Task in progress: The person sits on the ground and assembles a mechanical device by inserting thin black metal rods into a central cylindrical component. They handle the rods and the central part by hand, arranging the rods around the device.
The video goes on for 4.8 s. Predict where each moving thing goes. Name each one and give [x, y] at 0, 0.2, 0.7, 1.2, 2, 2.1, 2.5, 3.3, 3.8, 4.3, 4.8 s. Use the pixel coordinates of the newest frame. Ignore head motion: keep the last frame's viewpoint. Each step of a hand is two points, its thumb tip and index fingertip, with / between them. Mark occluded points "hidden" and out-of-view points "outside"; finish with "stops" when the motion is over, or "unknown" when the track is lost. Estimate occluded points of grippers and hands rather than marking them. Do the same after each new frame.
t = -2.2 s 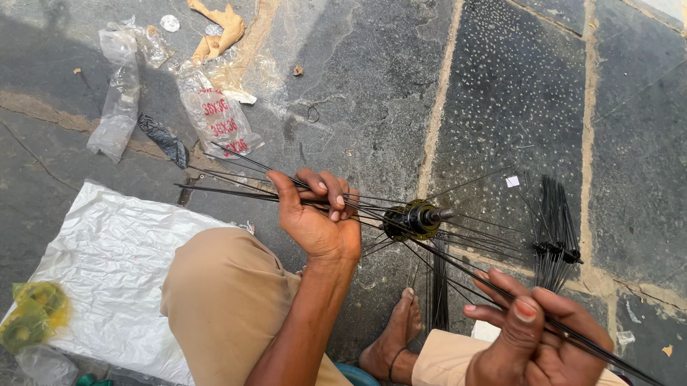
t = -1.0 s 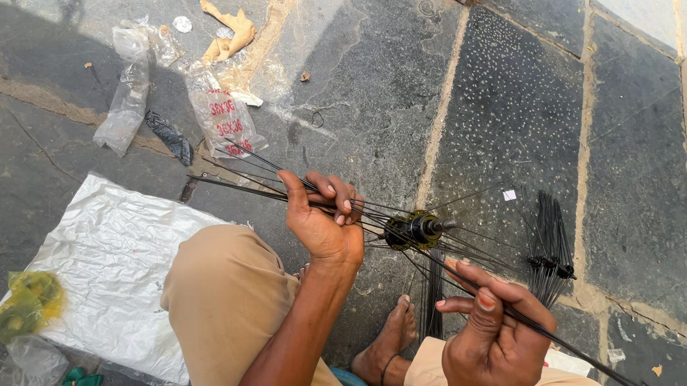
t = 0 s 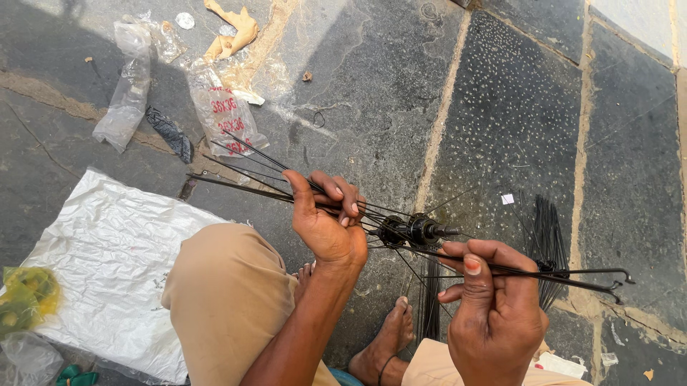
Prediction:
black wheel hub with spokes: [409, 231] [408, 229] [403, 228] [412, 230] [413, 231] [416, 234] [398, 235] [409, 234] [392, 239] [391, 243] [396, 233]
bunch of thin black spokes: [515, 272] [520, 279] [512, 237] [535, 321] [583, 297] [567, 273] [510, 247] hidden hidden hidden hidden
left hand: [282, 179]/[330, 198] [281, 179]/[330, 197] [280, 179]/[330, 196] [279, 176]/[328, 195] [282, 178]/[331, 198] [285, 177]/[333, 197] [287, 176]/[334, 196] [286, 173]/[336, 194] [295, 107]/[341, 156] [333, 124]/[369, 172] [329, 121]/[364, 171]
right hand: [474, 259]/[478, 248] [483, 264]/[485, 252] [481, 244]/[472, 242] [519, 294]/[507, 282] [641, 273]/[605, 232] [603, 263]/[577, 238] [468, 223]/[464, 211] [567, 196]/[579, 184] [494, 202]/[491, 199] [405, 228]/[413, 225] [512, 195]/[508, 195]

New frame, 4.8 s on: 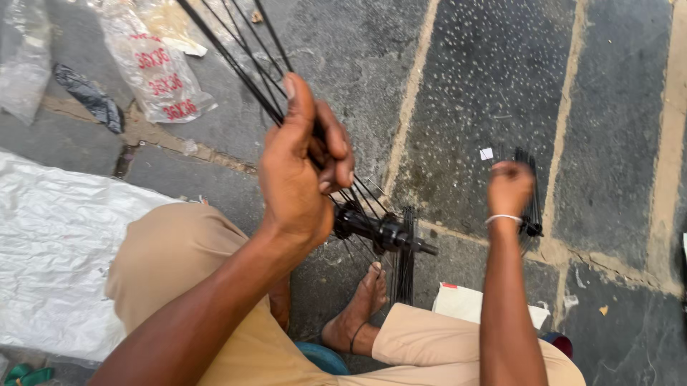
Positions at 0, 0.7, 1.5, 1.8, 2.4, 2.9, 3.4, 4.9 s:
black wheel hub with spokes: [370, 227] [377, 199] [359, 229] [361, 227] [370, 234] [380, 235] [375, 240] [368, 218]
bunch of thin black spokes: hidden hidden [448, 226] [433, 216] [503, 311] [411, 301] [433, 263] [512, 314]
left hand: [285, 91]/[333, 153] [295, 78]/[338, 143] [289, 90]/[330, 148] [280, 84]/[323, 148] [286, 87]/[325, 156] [292, 90]/[327, 160] [293, 95]/[326, 162] [265, 62]/[306, 131]
right hand: [501, 164]/[497, 163] [413, 244]/[416, 242] [453, 210]/[453, 216] [420, 218]/[420, 219] [532, 348]/[518, 319] [440, 333]/[426, 319] [429, 284]/[431, 258] [546, 328]/[523, 303]

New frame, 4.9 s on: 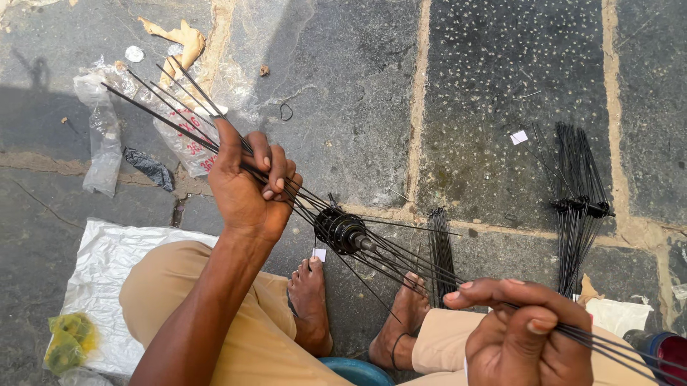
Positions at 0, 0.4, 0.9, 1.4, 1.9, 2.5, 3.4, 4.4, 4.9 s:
black wheel hub with spokes: [339, 231] [342, 231] [342, 232] [341, 232] [340, 231] [343, 230] [335, 227] [328, 214] [322, 220]
bunch of thin black spokes: [505, 308] [498, 315] [470, 314] [449, 313] [439, 308] [405, 235] hidden hidden hidden
left hand: [211, 122]/[258, 167] [209, 123]/[258, 166] [207, 124]/[257, 167] [207, 124]/[256, 167] [208, 125]/[255, 166] [215, 123]/[261, 164] [193, 126]/[247, 166] [198, 133]/[255, 175] [197, 131]/[257, 168]
right hand: [543, 321]/[520, 295] [525, 323]/[498, 299] [514, 338]/[485, 308] [490, 351]/[473, 316] [471, 362]/[461, 325] [404, 243]/[400, 231] [390, 258]/[395, 220] [452, 248]/[457, 245] [542, 162]/[544, 167]

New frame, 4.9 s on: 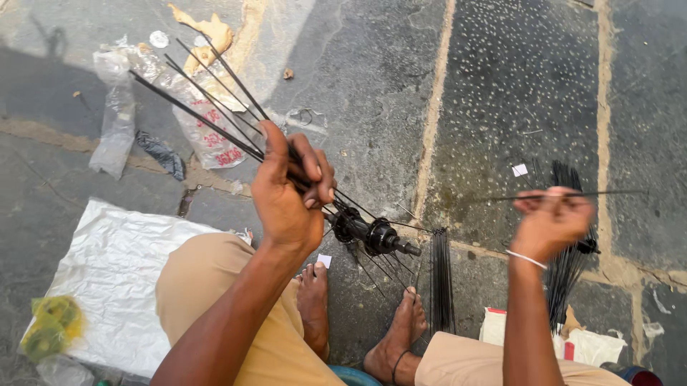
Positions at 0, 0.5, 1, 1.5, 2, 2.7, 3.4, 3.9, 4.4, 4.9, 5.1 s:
black wheel hub with spokes: [365, 232] [361, 234] [365, 240] [373, 234] [373, 236] [368, 232] [372, 237] [373, 245] [343, 227] [334, 215] [327, 217]
bunch of thin black spokes: [556, 195] [526, 314] [431, 254] [444, 243] [524, 294] [525, 264] [461, 262] hidden hidden hidden hidden
left hand: [254, 130]/[305, 173] [222, 140]/[282, 175] [227, 137]/[287, 174] [239, 147]/[294, 187] [264, 147]/[302, 187] [262, 152]/[301, 194] [254, 147]/[299, 188] [287, 141]/[324, 188] [265, 138]/[296, 190] [276, 128]/[302, 181] [274, 132]/[302, 181]
right hand: [552, 198]/[553, 203] [554, 315]/[569, 313] [426, 270]/[434, 247] [449, 261]/[456, 248] [535, 297]/[558, 311] [536, 244]/[550, 256] [476, 270]/[494, 237] [387, 271]/[404, 220] [470, 218]/[473, 220] [438, 271]/[452, 260] [444, 267]/[456, 257]

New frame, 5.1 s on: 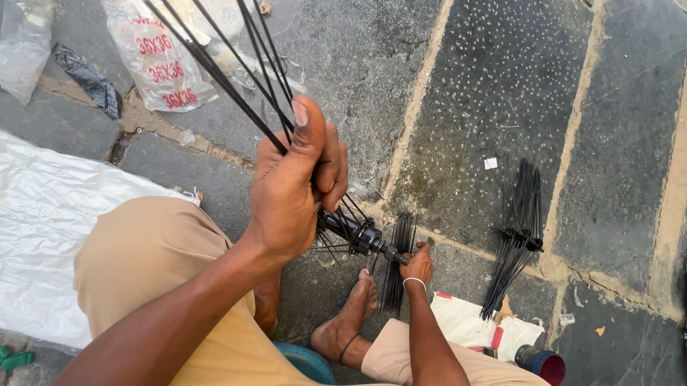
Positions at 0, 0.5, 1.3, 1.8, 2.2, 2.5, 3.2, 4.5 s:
black wheel hub with spokes: [350, 229] [338, 249] [351, 252] [350, 257] [348, 260] [349, 264] [368, 308] [360, 209]
bunch of thin black spokes: hidden [452, 232] [477, 319] [452, 308] [440, 310] [432, 320] hidden hidden
left hand: [301, 112]/[318, 176] [292, 120]/[311, 176] [254, 124]/[292, 192] [253, 123]/[292, 194] [252, 126]/[294, 194] [247, 118]/[291, 191] [330, 143]/[337, 225] [489, 179]/[448, 185]
right hand: [406, 255]/[418, 247] [452, 227]/[451, 231] [559, 328]/[511, 322] [487, 330]/[462, 333] [468, 332]/[452, 339] [459, 349]/[456, 318] [441, 263]/[452, 230] [640, 199]/[676, 182]

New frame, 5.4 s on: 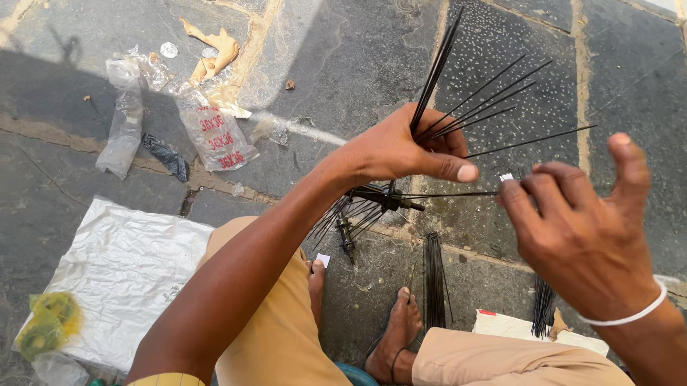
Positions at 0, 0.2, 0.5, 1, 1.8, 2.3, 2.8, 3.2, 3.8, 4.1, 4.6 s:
black wheel hub with spokes: [378, 197] [389, 196] [383, 198] [396, 210] [403, 224] [408, 233] [412, 213] [380, 200] [384, 197] [401, 198] [392, 196]
left hand: [468, 179]/[455, 165] [467, 169]/[460, 157] [467, 174]/[459, 163] [463, 206]/[453, 184] [433, 202]/[421, 189] [428, 208]/[418, 193] [460, 176]/[441, 155] [440, 115]/[426, 101] [474, 163]/[455, 147] [479, 131]/[463, 129] [465, 113]/[451, 112]
right hand: [518, 196]/[512, 184] [544, 180]/[545, 165] [577, 193]/[554, 172] [503, 187]/[503, 178] [437, 215]/[427, 198] [450, 207]/[438, 199] [503, 204]/[506, 188] [385, 224]/[392, 217] [449, 206]/[441, 182] [371, 228]/[378, 212] [381, 232]/[386, 228]

